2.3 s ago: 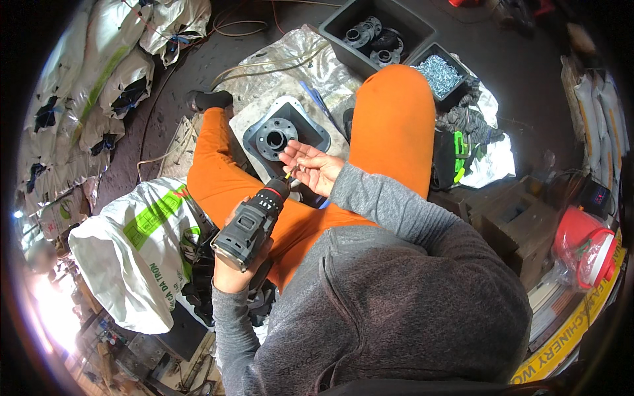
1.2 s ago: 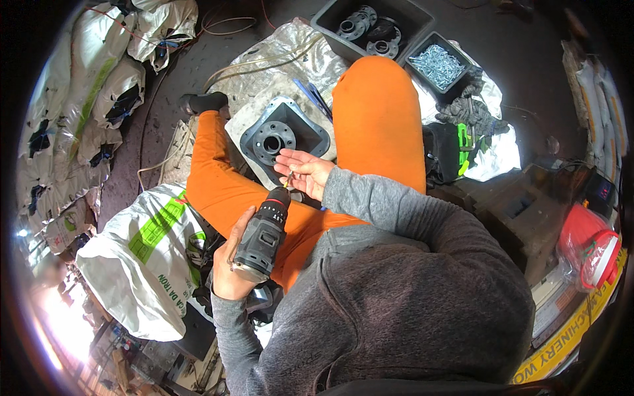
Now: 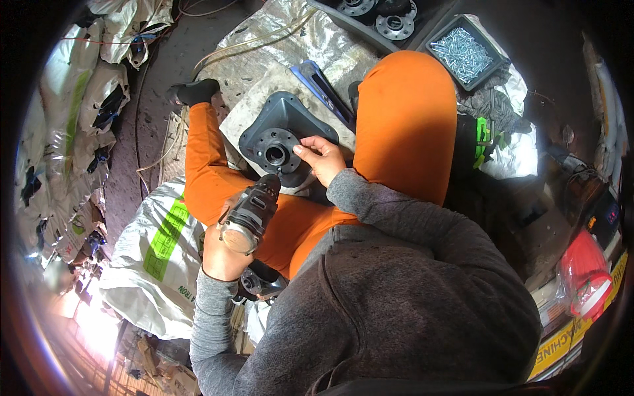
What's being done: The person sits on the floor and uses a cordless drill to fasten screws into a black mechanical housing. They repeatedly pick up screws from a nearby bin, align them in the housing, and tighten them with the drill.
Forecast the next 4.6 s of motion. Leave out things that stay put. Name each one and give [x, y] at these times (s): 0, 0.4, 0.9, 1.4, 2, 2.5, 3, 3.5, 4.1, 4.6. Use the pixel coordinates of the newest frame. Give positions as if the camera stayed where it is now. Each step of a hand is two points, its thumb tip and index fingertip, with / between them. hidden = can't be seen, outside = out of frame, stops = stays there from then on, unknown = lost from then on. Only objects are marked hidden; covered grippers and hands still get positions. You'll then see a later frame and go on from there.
cordless drill: [250, 215] [242, 217] [257, 252] [249, 250] [251, 260] [256, 264] [236, 226] [245, 198] [254, 184] [252, 187]
black square housing with round flange: [285, 142] [281, 141] [285, 144] [285, 144] [285, 144] [285, 144] [285, 144] [285, 138] [287, 122] [285, 138]
left hand: [259, 234]/[249, 205] [257, 241]/[247, 219] [279, 269]/[270, 257] [269, 272]/[264, 260] [267, 283]/[260, 262] [267, 281]/[262, 263] [254, 246]/[249, 232] [255, 223]/[248, 198] [261, 214]/[254, 180] [263, 214]/[254, 196]
right hand: [295, 148]/[298, 145] [292, 144]/[296, 140] [320, 179]/[300, 140] [317, 188]/[287, 167] [312, 198]/[281, 162] [318, 203]/[274, 195] [299, 159]/[303, 141] [292, 160]/[294, 142] [291, 154]/[297, 135] [292, 159]/[297, 143]

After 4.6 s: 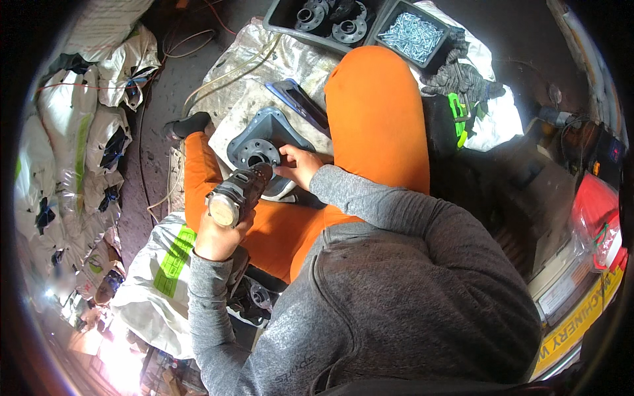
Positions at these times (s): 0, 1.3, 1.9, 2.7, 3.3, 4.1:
cordless drill: [238, 196] [233, 241] [231, 250] [240, 243] [225, 208] [223, 192]
silver screw: hidden hidden [352, 19] [264, 173] hidden hidden
left hand: [250, 219]/[241, 204] [254, 261]/[237, 247] [253, 265]/[245, 257] [257, 259]/[248, 249] [240, 224]/[232, 206] [228, 207]/[223, 186]
right hand: [278, 170]/[281, 155] [401, 43]/[396, 35] [356, 28]/[349, 31] [266, 163]/[265, 165] [274, 144]/[277, 134] [270, 157]/[269, 146]

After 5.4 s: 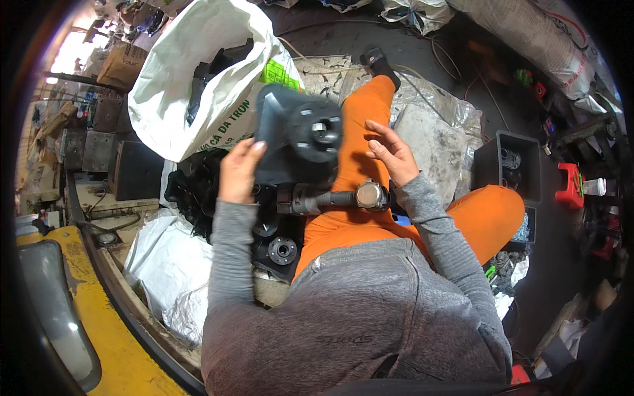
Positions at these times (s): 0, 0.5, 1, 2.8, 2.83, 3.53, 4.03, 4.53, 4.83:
cordless drill: [342, 198] [342, 198] [342, 198] [342, 203] [342, 202] [358, 201] [354, 195] [347, 191] [345, 186]
black square housing with round flange: [297, 137] [262, 200] [262, 200] hidden hidden hidden hidden hidden hidden
large gray plastic bin: [509, 168] [509, 168] [509, 168] [509, 168] [509, 168] [507, 170] [492, 170] stops
left hand: [260, 150]/[262, 144] [206, 192]/[204, 194] [201, 93]/[193, 92] [339, 182]/[349, 175] [338, 183]/[348, 177] [354, 179]/[362, 172] [349, 176]/[358, 169] [344, 174]/[351, 167] [343, 173]/[351, 165]
right hand: [378, 144]/[374, 130] [398, 180]/[395, 175] [406, 181]/[407, 175] [421, 167]/[424, 163] [416, 167]/[420, 164] [489, 184]/[489, 181] [464, 190]/[474, 186] [503, 225]/[506, 222] [499, 234]/[498, 230]

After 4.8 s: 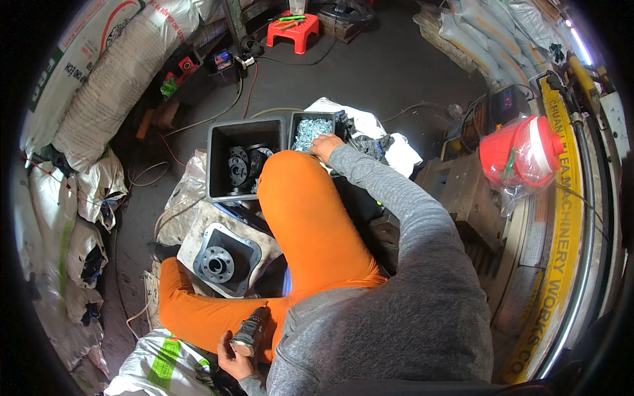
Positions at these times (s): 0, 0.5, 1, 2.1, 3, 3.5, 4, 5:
cordless drill: [249, 333] [247, 333] [251, 333] [224, 326] [241, 330] [245, 331] [257, 331] [218, 353]
handful of silver screws: hidden hidden hidden hidden [317, 131] [318, 134] [317, 136] [240, 283]
left hand: [234, 344]/[227, 335] [233, 343]/[226, 335] [234, 344]/[228, 336] [218, 336]/[213, 328] [230, 342]/[224, 334] [232, 344]/[228, 336] [265, 355]/[242, 337] [227, 359]/[217, 349]
right hand: [317, 154]/[314, 153] [308, 153]/[296, 144] [306, 154]/[296, 142] [291, 141]/[288, 138] [319, 120]/[316, 125] [321, 122]/[314, 123] [311, 123]/[305, 120] [225, 279]/[222, 281]

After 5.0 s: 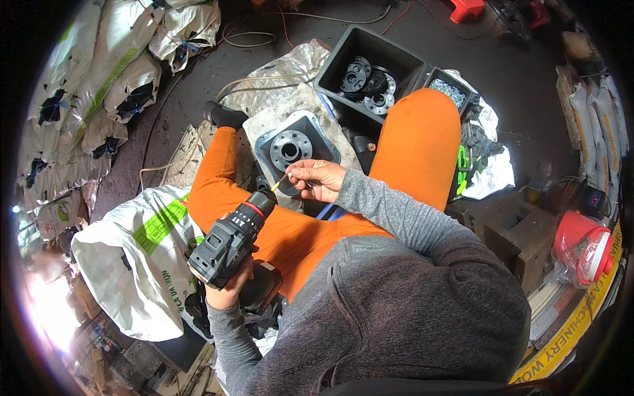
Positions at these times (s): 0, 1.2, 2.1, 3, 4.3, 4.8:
cordless drill: [230, 242] [225, 180] [224, 157] [214, 161] [232, 165] [259, 214]
handful of silver screws: [307, 183] hidden hidden hidden hidden [330, 170]
left hand: [248, 257]/[242, 240] [238, 200]/[235, 183] [230, 180]/[228, 172] [223, 183]/[222, 171] [243, 185]/[238, 173] [275, 233]/[270, 219]
right hand: [295, 170]/[288, 171] [321, 141]/[314, 142] [292, 152]/[298, 156] [287, 143]/[293, 151] [298, 146]/[305, 149] [327, 146]/[305, 159]

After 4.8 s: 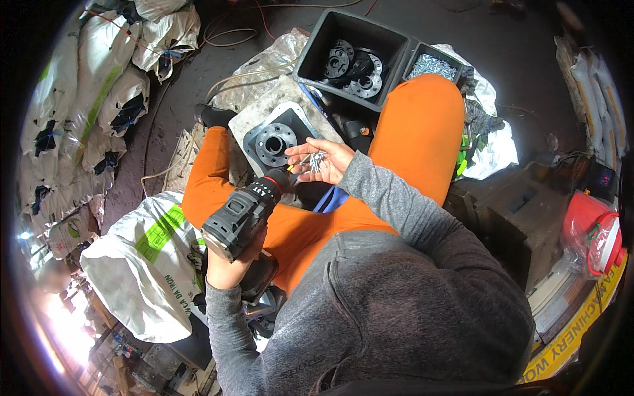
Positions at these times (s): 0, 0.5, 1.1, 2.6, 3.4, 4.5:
cordless drill: [243, 216] [241, 221] [236, 227] [239, 189] [220, 201] [273, 209]
handful of silver screws: [315, 161] [316, 171] [319, 174] hidden hidden [306, 163]
left hand: [261, 233]/[254, 220] [261, 240]/[254, 226] [252, 241]/[245, 220] [247, 215]/[240, 198] [241, 220]/[230, 204] [283, 227]/[275, 192]
right hand: [310, 137]/[289, 153] [300, 157]/[284, 154] [304, 160]/[297, 157] [292, 145]/[296, 142] [308, 124]/[297, 134] [305, 135]/[281, 151]

